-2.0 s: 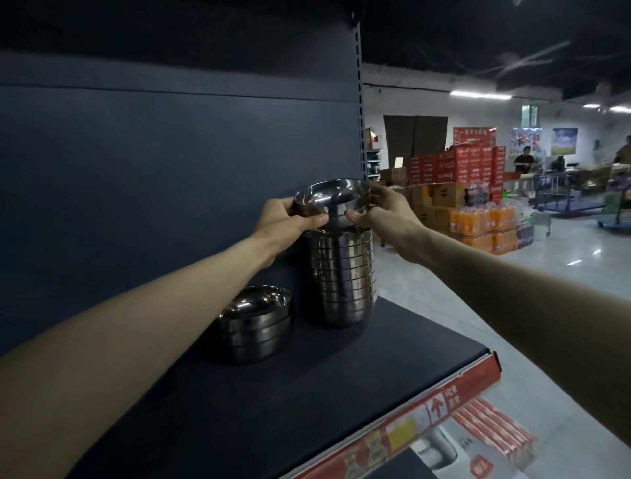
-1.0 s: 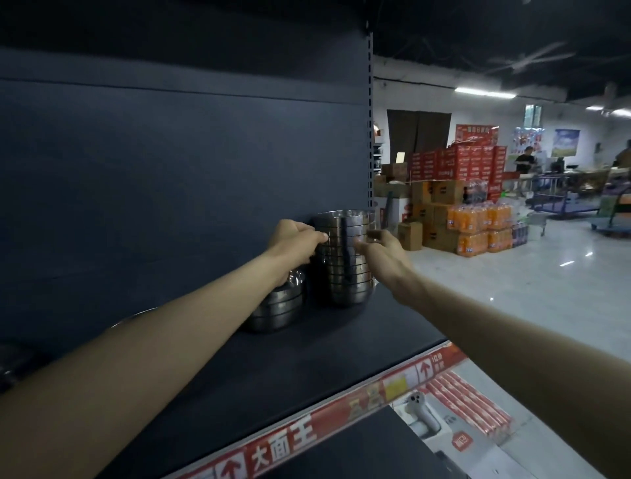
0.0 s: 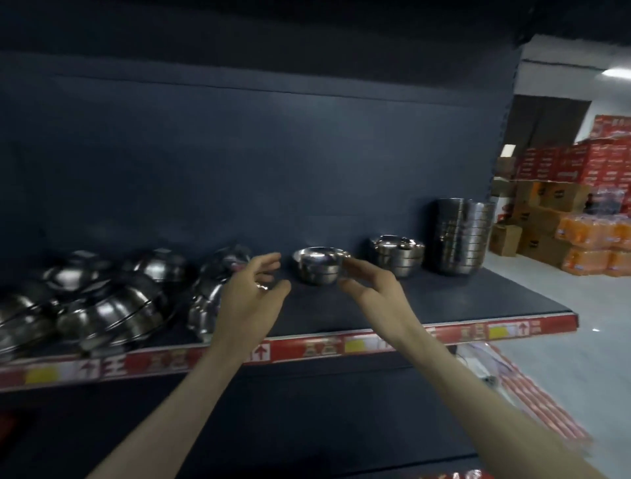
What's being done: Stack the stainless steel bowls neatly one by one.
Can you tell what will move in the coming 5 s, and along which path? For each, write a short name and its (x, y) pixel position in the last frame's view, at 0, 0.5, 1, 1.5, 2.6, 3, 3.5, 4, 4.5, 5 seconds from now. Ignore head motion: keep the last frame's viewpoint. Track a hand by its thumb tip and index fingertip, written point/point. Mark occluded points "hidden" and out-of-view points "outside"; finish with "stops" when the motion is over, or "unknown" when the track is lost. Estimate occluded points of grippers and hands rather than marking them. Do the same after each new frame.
steel bowl with red sticker: (219, 284) (240, 286) (243, 289) (290, 271) (421, 257) (439, 267) (430, 259) (430, 255) (422, 232) (405, 218)
left hand: (286, 282)/(284, 253) (229, 303)/(209, 269) (242, 306)/(220, 264) (293, 293)/(267, 243) (423, 297)/(386, 225) (411, 319)/(401, 217) (412, 307)/(401, 229) (419, 267)/(413, 235) (415, 241)/(409, 217) (397, 231)/(379, 208)
right hand: (339, 280)/(340, 260) (233, 315)/(254, 289) (244, 324)/(256, 290) (300, 311)/(309, 271) (439, 281)/(461, 240) (498, 221)/(470, 277) (495, 217)/(441, 249) (451, 261)/(448, 244) (435, 236)/(457, 221) (416, 227)/(431, 206)

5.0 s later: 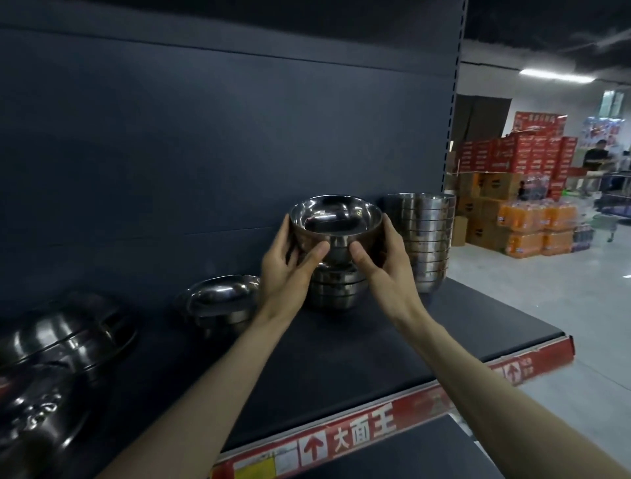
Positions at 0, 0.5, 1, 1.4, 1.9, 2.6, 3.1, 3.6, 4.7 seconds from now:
steel bowl with red sticker: (336, 227) (337, 254) (335, 256) stops
steel bowl with red sticker: (35, 420) (35, 420) (35, 420) (35, 420) (35, 420) (43, 406) (41, 402) (137, 376) (393, 337)
left hand: (325, 248)/(299, 215) (330, 268)/(318, 250) (332, 274)/(308, 254) (301, 300)/(292, 280) (138, 395)/(147, 343) outside outside outside outside/(307, 273)
right hand: (350, 240)/(370, 206) (348, 269)/(355, 249) (348, 268)/(357, 253) (352, 291)/(365, 282) (214, 378)/(212, 368) outside/(2, 409) outside/(12, 431) outside/(109, 438) outside/(548, 403)

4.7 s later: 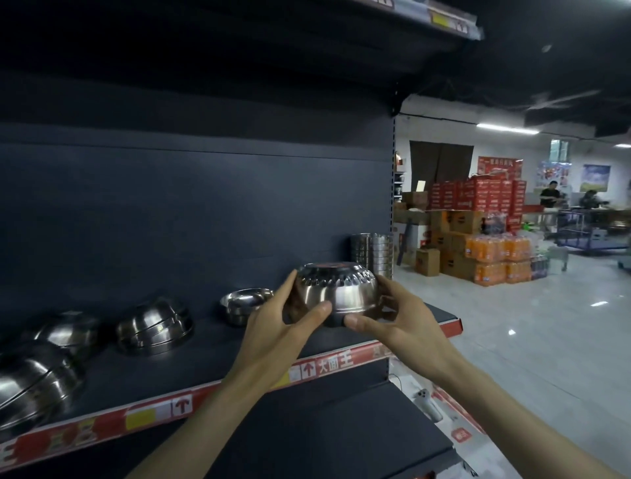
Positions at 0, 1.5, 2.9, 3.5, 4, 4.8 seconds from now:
steel bowl with red sticker: (336, 289) (328, 301) (320, 264) stops
left hand: (330, 300)/(307, 264) (312, 293)/(316, 285) (318, 275)/(300, 260) (318, 280)/(292, 268) (309, 292)/(301, 277) (205, 349)/(203, 323)
right hand: (343, 320)/(361, 287) (346, 293)/(337, 291) (330, 268)/(332, 255) (330, 273)/(343, 263) (337, 284)/(338, 281) (235, 340)/(233, 322)

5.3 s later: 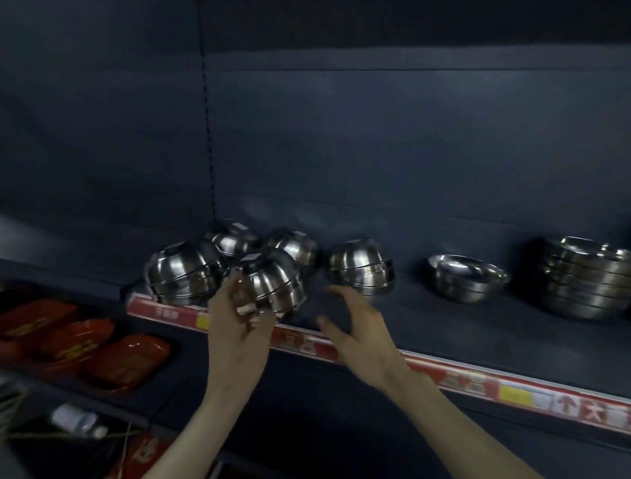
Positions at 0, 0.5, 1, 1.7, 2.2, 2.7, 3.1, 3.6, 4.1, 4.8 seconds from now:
wide steel bowl with white label: (266, 276) (264, 275) (262, 275) (283, 257) (401, 265) (525, 291) (550, 279) (550, 299) (537, 288) (501, 299)
left hand: (270, 309)/(245, 274) (272, 284)/(230, 261) (278, 284)/(241, 262) (301, 286)/(238, 233) (428, 300)/(362, 231) (570, 326)/(485, 245) (567, 362)/(521, 244) (527, 364)/(524, 238) (534, 286)/(516, 264) (500, 319)/(483, 279)
right hand: (321, 319)/(323, 290) (282, 286)/(308, 254) (288, 281)/(299, 259) (306, 292)/(326, 260) (460, 312)/(478, 273) (624, 349)/(630, 284) outside/(603, 281) outside/(603, 313) outside/(590, 278) (556, 326)/(556, 293)

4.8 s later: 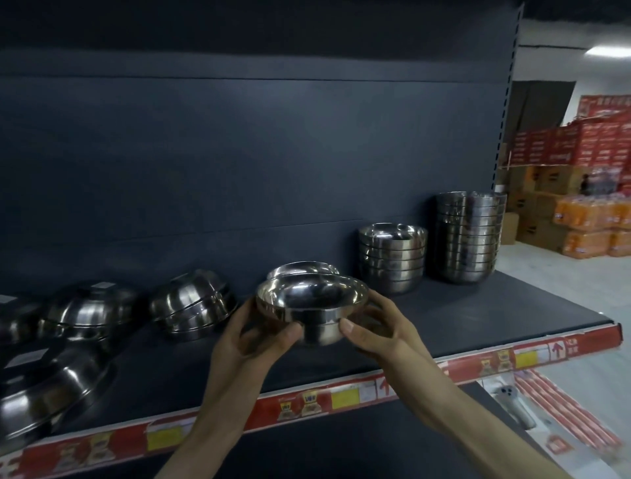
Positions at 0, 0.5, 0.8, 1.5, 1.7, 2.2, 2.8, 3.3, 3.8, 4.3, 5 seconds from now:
wide steel bowl with white label: (312, 306) (304, 246) (299, 254) (302, 269) (302, 271) (301, 270) (297, 273) stops
wide steel bowl with white label: (44, 388) (44, 388) (44, 388) (44, 388) (44, 388) (44, 388) (44, 388) (44, 388) (51, 378) (63, 372) (84, 331)
left hand: (301, 335)/(287, 293) (295, 268)/(274, 236) (293, 272)/(273, 245) (293, 291)/(287, 269) (293, 291)/(288, 271) (294, 293)/(286, 273) (246, 315)/(233, 289) (87, 397)/(82, 359) outside (35, 404)/outside (29, 374)/(9, 339)
right hand: (344, 328)/(354, 286) (323, 265)/(335, 235) (317, 269)/(334, 238) (317, 284)/(320, 265) (317, 287)/(321, 271) (318, 289)/(322, 271) (293, 307)/(299, 290) (123, 379)/(131, 354) (46, 414)/(85, 365) (31, 431)/(78, 366) (80, 377)/(93, 344)

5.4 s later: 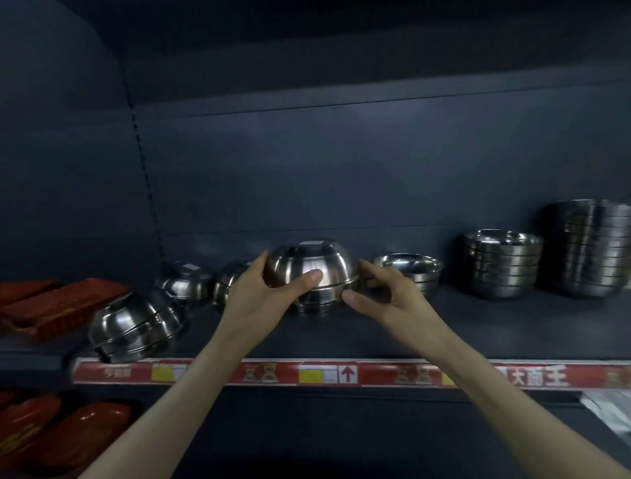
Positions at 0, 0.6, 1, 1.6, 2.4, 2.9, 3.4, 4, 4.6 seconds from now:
wide steel bowl with white label: (313, 274) (415, 264) (425, 267) (457, 287) (430, 290) (416, 280) (404, 242) (402, 258) (400, 263)
left hand: (317, 275)/(300, 261) (435, 259)/(419, 241) (458, 292)/(400, 229) (452, 339)/(442, 232) (443, 305)/(414, 280) (419, 292)/(398, 262) (404, 254)/(381, 227) (398, 267)/(385, 248) (395, 272)/(390, 258)
right hand: (343, 295)/(342, 275) (464, 294)/(473, 244) (488, 298)/(487, 253) (545, 243)/(514, 289) (500, 299)/(480, 288) (456, 295)/(464, 267) (429, 261)/(444, 238) (418, 271)/(440, 250) (418, 272)/(439, 260)

